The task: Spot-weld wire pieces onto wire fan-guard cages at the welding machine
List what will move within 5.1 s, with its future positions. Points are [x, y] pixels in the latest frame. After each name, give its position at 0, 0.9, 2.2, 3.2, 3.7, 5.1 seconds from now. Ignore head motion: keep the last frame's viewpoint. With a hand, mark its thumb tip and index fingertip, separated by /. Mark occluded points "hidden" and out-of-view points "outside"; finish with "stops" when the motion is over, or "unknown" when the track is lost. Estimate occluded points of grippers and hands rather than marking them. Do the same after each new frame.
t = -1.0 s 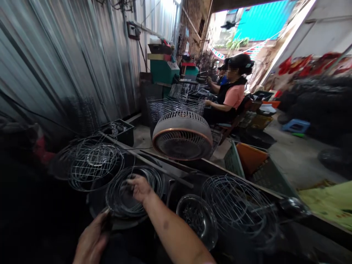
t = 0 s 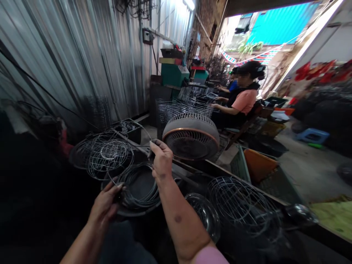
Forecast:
thin wire ring: [127, 154] outside outside outside outside outside
right hand: [152, 143]/[152, 145] outside outside outside outside outside

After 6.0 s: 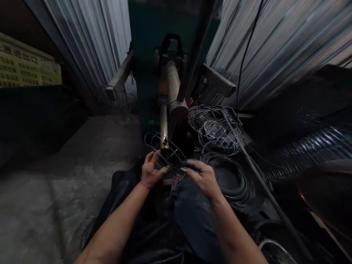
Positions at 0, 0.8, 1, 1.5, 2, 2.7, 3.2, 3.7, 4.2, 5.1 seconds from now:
left hand: [166, 166]/[160, 151] [169, 160]/[160, 146] [169, 162]/[160, 147] [165, 156]/[158, 146] [166, 155]/[162, 147] [165, 155]/[163, 153] [160, 151]/[160, 152] [161, 152]/[162, 152] [165, 155]/[162, 156] [158, 147]/[162, 154]
right hand: [184, 168]/[183, 165] [179, 151]/[175, 151] [186, 165]/[186, 161] [180, 154]/[178, 157] [187, 162]/[187, 159] [184, 162]/[181, 163] [175, 150]/[173, 152] [185, 174]/[182, 169] [188, 171]/[187, 168] [171, 145]/[169, 146]

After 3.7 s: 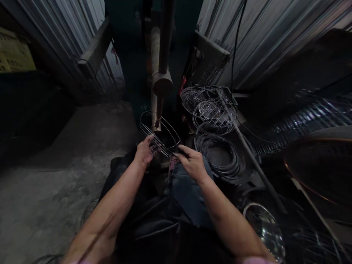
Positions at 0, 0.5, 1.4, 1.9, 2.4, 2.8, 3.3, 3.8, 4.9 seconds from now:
left hand: [153, 135]/[154, 136] [157, 137]/[155, 139] [150, 131]/[155, 137] [160, 151]/[151, 134] [164, 148]/[156, 132] [162, 147]/[152, 130] [158, 140]/[148, 125] [161, 141]/[148, 124] unknown
right hand: [177, 154]/[175, 149] [180, 151]/[179, 148] [161, 126]/[159, 127] [180, 153]/[179, 148] [177, 153]/[176, 153] [171, 143]/[169, 146] [161, 130]/[160, 131] [174, 147]/[172, 143] [177, 149]/[173, 151]

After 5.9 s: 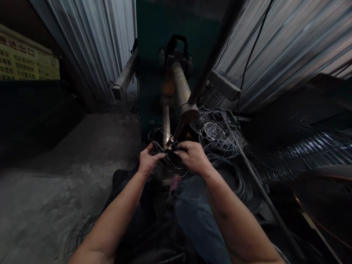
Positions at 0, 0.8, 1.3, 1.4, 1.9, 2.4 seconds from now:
left hand: [166, 154]/[158, 143] [166, 154]/[161, 146] [161, 152]/[159, 151] [161, 151]/[159, 152] [162, 151]/[160, 154] [161, 151]/[159, 155]
right hand: [177, 151]/[174, 153] [174, 148]/[172, 147] [184, 159]/[183, 158] [183, 155]/[182, 155] [180, 148]/[181, 146] [180, 148]/[181, 146]

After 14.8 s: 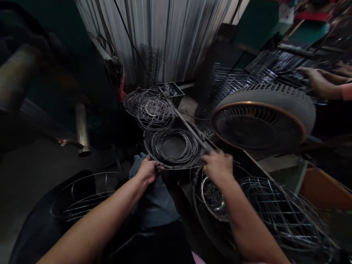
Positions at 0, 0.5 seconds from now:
thin wire ring: [181, 153] [223, 173]
left hand: [159, 165]/[156, 154] [189, 179]/[186, 167]
right hand: [205, 164]/[201, 161] [262, 172]/[264, 167]

